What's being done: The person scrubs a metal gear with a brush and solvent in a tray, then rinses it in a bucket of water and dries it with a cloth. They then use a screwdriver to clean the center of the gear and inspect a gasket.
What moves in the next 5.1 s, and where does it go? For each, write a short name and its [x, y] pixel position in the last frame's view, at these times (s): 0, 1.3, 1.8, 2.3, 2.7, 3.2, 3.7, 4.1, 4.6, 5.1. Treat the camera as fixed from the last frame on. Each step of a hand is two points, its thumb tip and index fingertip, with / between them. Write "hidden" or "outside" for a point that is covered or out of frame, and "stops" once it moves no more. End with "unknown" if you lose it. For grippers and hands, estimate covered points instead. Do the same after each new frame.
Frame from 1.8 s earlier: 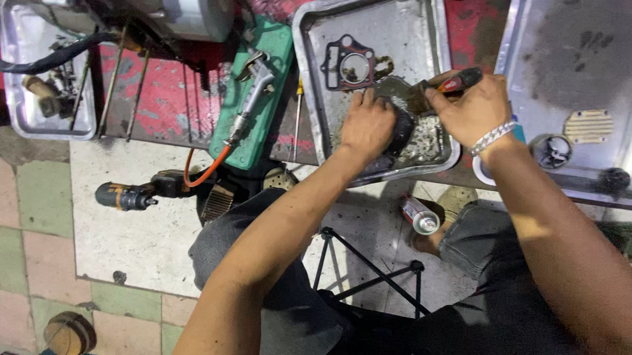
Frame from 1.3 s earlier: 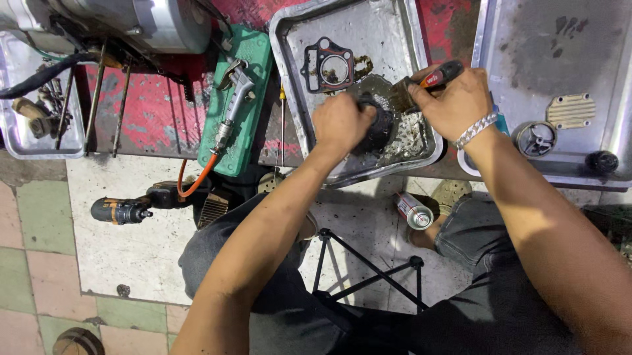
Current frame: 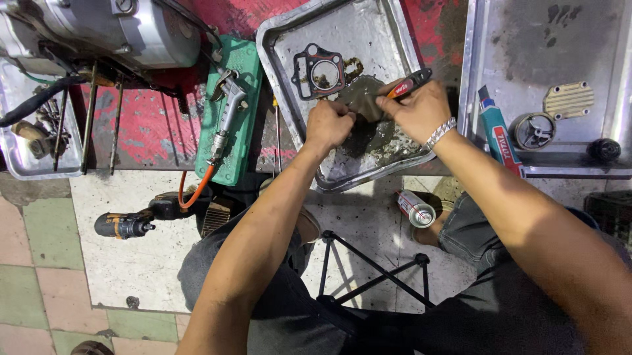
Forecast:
paintbrush with black and red handle: [395, 93] [391, 99] [393, 94] [390, 95] [394, 92] [394, 95] [396, 95] [389, 99] [396, 88] [411, 81]
small metal gear: [359, 112] [357, 118] [350, 128] [361, 112] [360, 114] [363, 115] [362, 113] [355, 116] [359, 116] [362, 121]
right hand: [384, 98]/[394, 98] [380, 107]/[383, 100] [380, 101]/[383, 96] [382, 102]/[384, 94] [381, 99]/[383, 92] [381, 100]/[384, 95] [381, 100]/[387, 95] [375, 106]/[377, 98] [383, 90]/[387, 84] [397, 87]/[402, 82]

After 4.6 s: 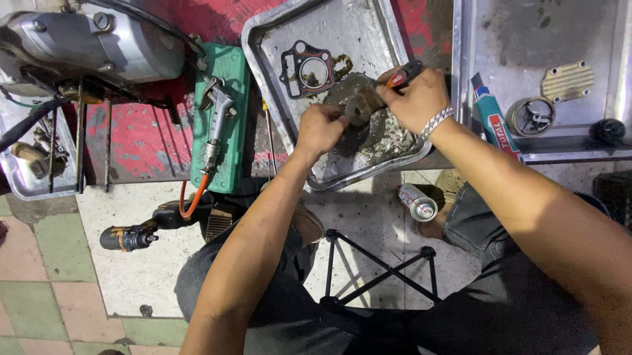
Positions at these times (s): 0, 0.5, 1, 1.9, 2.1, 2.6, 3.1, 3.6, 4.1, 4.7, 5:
paintbrush with black and red handle: [389, 85] [404, 77] [388, 96] [385, 101] [382, 109] [408, 180] stops
small metal gear: [355, 115] [359, 121] [359, 116] [354, 114] [350, 110] [374, 143] [531, 251] [505, 211] [553, 245] [564, 254] [571, 264]
left hand: [345, 118]/[342, 114] [349, 122]/[346, 115] [347, 121]/[340, 111] [344, 118]/[334, 105] [336, 115]/[328, 102] [347, 148]/[346, 137] [518, 247]/[516, 231] [506, 216]/[509, 197] [544, 239]/[544, 227] [546, 251]/[552, 240] [558, 261]/[568, 247]
right hand: [377, 88]/[381, 82] [391, 85]/[396, 79] [375, 105]/[376, 99] [371, 107]/[376, 101] [383, 115]/[378, 97] [426, 207]/[415, 171] outside/[532, 347] [488, 344]/[474, 321] [545, 260]/[560, 250] [571, 268]/[565, 256] [577, 278]/[583, 271]

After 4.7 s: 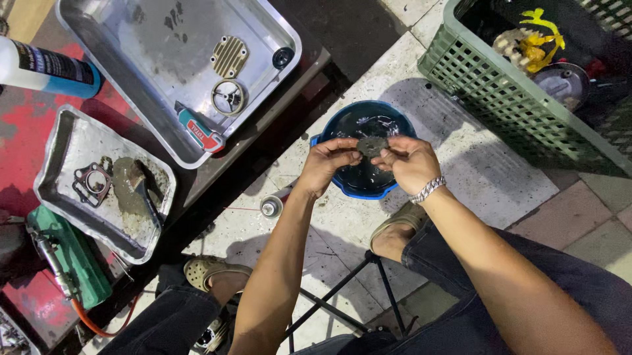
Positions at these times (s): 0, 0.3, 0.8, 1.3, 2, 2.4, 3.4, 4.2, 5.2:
small metal gear: [372, 147] [363, 152] [369, 145] [365, 149] [365, 149] [362, 154] [360, 158] [352, 150] [366, 140]
left hand: [354, 156]/[356, 144] [351, 158]/[353, 142] [362, 158]/[354, 132] [353, 144]/[355, 135] [351, 146]/[353, 136] [352, 145]/[354, 140] [352, 158]/[352, 146] [359, 142]/[357, 146] [369, 141]/[360, 144]
right hand: [383, 152]/[379, 147] [381, 157]/[371, 150] [380, 151]/[378, 137] [378, 154]/[377, 142] [378, 155]/[376, 141] [375, 158]/[373, 146] [374, 161]/[371, 151] [373, 172]/[376, 154] [370, 186]/[366, 172]

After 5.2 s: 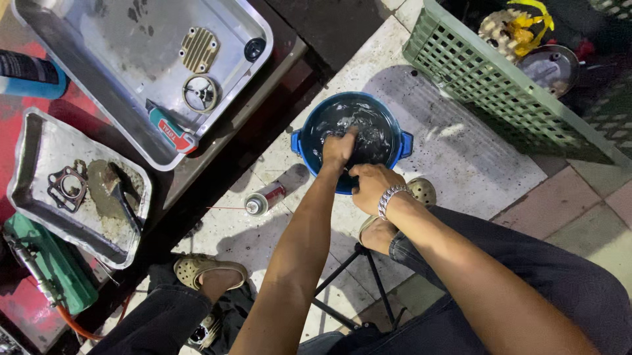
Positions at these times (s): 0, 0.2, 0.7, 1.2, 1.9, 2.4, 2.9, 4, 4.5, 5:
small metal gear: [354, 138] [358, 152] [359, 147] [357, 147] [357, 139] [353, 139] [348, 138] [351, 147] [348, 145] [347, 151]
left hand: [357, 138]/[348, 142] [366, 143]/[366, 140] [370, 136]/[364, 139] [360, 131]/[356, 141] [364, 130]/[354, 143] [355, 132]/[349, 143] [354, 134]/[348, 134] [351, 146]/[347, 140] [361, 140]/[352, 146] [347, 147]/[342, 144]
right hand: [357, 190]/[352, 175] [353, 190]/[348, 174] [352, 193]/[346, 176] [353, 195]/[348, 180] [353, 195]/[346, 180] [351, 197]/[347, 183] [348, 198]/[345, 183] [346, 202]/[342, 182] stops

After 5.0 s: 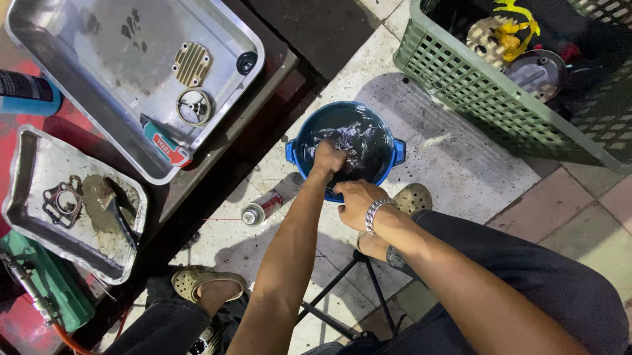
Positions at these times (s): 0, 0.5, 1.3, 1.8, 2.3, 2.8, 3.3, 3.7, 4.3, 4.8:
small metal gear: [344, 156] [344, 146] [363, 146] [362, 145] [361, 141] [366, 141] [365, 143] [362, 142] [363, 150] [365, 153]
left hand: [343, 152]/[338, 149] [340, 125]/[347, 139] [357, 139]/[363, 141] [360, 143]/[364, 142] [357, 134]/[359, 142] [361, 134]/[357, 145] [363, 140]/[362, 147] [357, 140]/[355, 139] [351, 136]/[349, 145] [360, 147]/[355, 150]
right hand: [342, 207]/[338, 190] [346, 201]/[344, 186] [374, 123]/[382, 136] [371, 126]/[374, 135] [363, 128]/[368, 142] [367, 129]/[370, 142] [372, 126]/[375, 135] [366, 134]/[367, 128] [364, 139]/[366, 137] [373, 149]/[372, 144]

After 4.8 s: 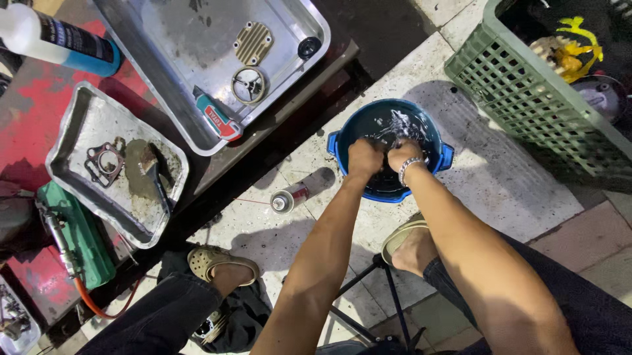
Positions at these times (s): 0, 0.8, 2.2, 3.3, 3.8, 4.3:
small metal gear: [386, 153] hidden [350, 153] [430, 133] [424, 138] [407, 145]
black cloth rag: hidden hidden hidden [419, 79] [477, 80] [419, 69]
left hand: [384, 145]/[377, 148] [361, 144]/[369, 116] [364, 187]/[354, 154] [454, 131]/[448, 134] [449, 137]/[443, 139] [428, 143]/[424, 145]
right hand: [395, 151]/[394, 146] [389, 137]/[394, 123] [341, 161]/[354, 158] [418, 122]/[431, 101] [504, 114]/[511, 106] [417, 75]/[417, 72]

